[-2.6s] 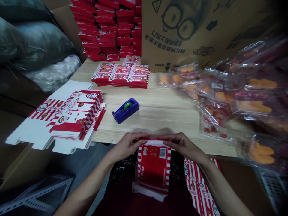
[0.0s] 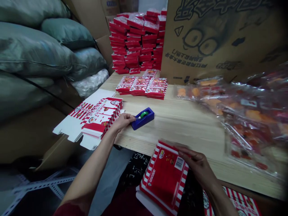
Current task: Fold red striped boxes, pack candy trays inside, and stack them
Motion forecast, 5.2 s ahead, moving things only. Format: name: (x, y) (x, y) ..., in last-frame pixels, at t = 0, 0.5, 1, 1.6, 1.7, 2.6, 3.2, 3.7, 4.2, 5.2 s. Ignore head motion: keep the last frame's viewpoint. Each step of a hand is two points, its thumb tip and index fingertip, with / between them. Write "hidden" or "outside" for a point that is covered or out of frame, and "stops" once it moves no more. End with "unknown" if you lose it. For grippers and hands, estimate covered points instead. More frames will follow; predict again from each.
red striped candy box: (164, 176) (161, 169) (179, 145) (183, 152) (182, 152) (173, 141) (194, 139) (172, 141) (172, 141) (163, 147)
clear wrapped candy tray: (248, 151) (248, 151) (248, 151) (248, 151) (248, 151) (248, 151) (259, 142) (190, 126) (158, 129) (123, 157)
blue tape dispenser: (143, 118) (143, 118) (143, 118) (143, 118) (143, 118) (144, 112) (139, 114) stops
left hand: (137, 119)/(134, 122) (132, 119)/(133, 121) (134, 124)/(135, 123) (178, 132)/(159, 114) (175, 130)/(160, 114) (147, 116)/(143, 104) (172, 133)/(175, 122) (197, 151)/(194, 144) unknown
right hand: (179, 152)/(174, 147) (178, 149)/(174, 144) (202, 146)/(200, 138) (189, 148)/(181, 134) (194, 143)/(186, 131) (198, 138)/(196, 133) (244, 154)/(237, 152) (191, 154)/(189, 151) (142, 165)/(134, 152) (167, 161)/(156, 133)

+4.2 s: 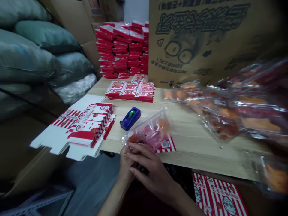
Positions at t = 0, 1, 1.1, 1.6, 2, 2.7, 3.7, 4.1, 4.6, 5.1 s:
red striped candy box: (161, 144) (154, 149) (155, 150) (159, 149) (155, 150) (153, 153) (157, 179) (160, 186) (159, 181) (160, 178)
clear wrapped candy tray: (148, 132) (115, 164) (115, 165) (129, 152) (128, 150) (137, 138) hidden hidden hidden hidden
right hand: (134, 169)/(125, 156) (159, 162)/(147, 136) (159, 163)/(147, 137) (162, 161)/(150, 138) (155, 165)/(147, 140) (151, 170)/(157, 140) (167, 163)/(164, 152) (170, 165)/(167, 166) (170, 161)/(170, 167) (172, 161)/(169, 164)

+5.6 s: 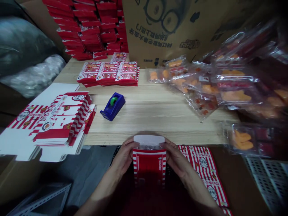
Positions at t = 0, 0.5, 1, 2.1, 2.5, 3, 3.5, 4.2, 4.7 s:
red striped candy box: (149, 166) (152, 164) (150, 165) (149, 162) (148, 166) (149, 166) (150, 166) (150, 165) (153, 151)
left hand: (140, 144)/(140, 139) (141, 149)/(148, 146) (141, 145)/(147, 143) (144, 143)/(148, 141) (140, 150)/(146, 145) (138, 152)/(147, 144) (111, 118)/(108, 112) (103, 110)/(105, 113) (103, 118)/(105, 120)
right hand: (161, 144)/(159, 137) (166, 146)/(161, 145) (162, 147)/(157, 144) (154, 141)/(151, 138) (159, 148)/(151, 142) (159, 153)/(152, 145) (155, 147)/(150, 145) (155, 150)/(150, 146) unknown

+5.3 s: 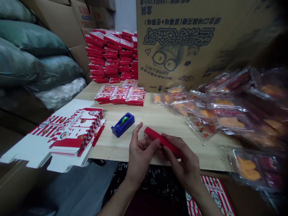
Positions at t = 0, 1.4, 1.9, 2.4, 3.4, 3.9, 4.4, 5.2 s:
red striped candy box: (161, 144) (128, 92) (107, 90) stops
red striped candy box: hidden hidden (74, 124) (79, 123) (153, 149) (141, 151) (147, 184) (155, 190)
left hand: (159, 139)/(142, 124) (123, 153)/(126, 147) (94, 142)/(91, 131) (73, 137)/(76, 137) (139, 142)/(137, 126) (140, 158)/(138, 155) (130, 168)/(133, 153) (147, 177)/(145, 165)
right hand: (168, 149)/(165, 138) (127, 94)/(134, 88) (107, 88)/(108, 89) (126, 118)/(125, 118) (157, 152)/(153, 147) unknown

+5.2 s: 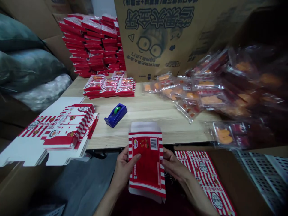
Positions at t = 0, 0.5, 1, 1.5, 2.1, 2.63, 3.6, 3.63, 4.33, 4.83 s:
red striped candy box: (147, 161) (148, 153) (146, 154) (145, 157) (145, 159) (147, 158) (146, 158) (146, 158) (146, 164) (146, 161)
left hand: (140, 154)/(138, 145) (134, 137)/(133, 133) (135, 136)/(136, 134) (132, 141)/(133, 141) (136, 136)/(131, 129) (139, 141)/(144, 138) unknown
right hand: (161, 160)/(154, 147) (158, 152)/(154, 143) (155, 136)/(154, 126) (155, 140)/(151, 138) (154, 137)/(152, 129) (157, 140)/(154, 138) (151, 136)/(147, 136) (151, 136)/(147, 136) (155, 147)/(150, 143) (153, 142)/(147, 138)

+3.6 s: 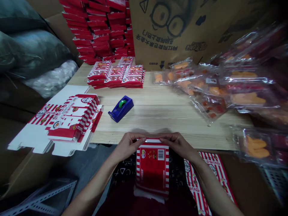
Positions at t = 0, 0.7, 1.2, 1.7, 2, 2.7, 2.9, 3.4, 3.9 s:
red striped candy box: (153, 168) (152, 175) (153, 171) (152, 170) (152, 173) (152, 168) (153, 169) (158, 163) (169, 121)
right hand: (160, 140)/(154, 138) (163, 153)/(157, 147) (161, 146)/(155, 141) (160, 150)/(154, 145) (160, 152)/(155, 146) (162, 149)/(159, 146) (164, 151)/(161, 147) (179, 140)/(175, 136) (179, 120)/(175, 115)

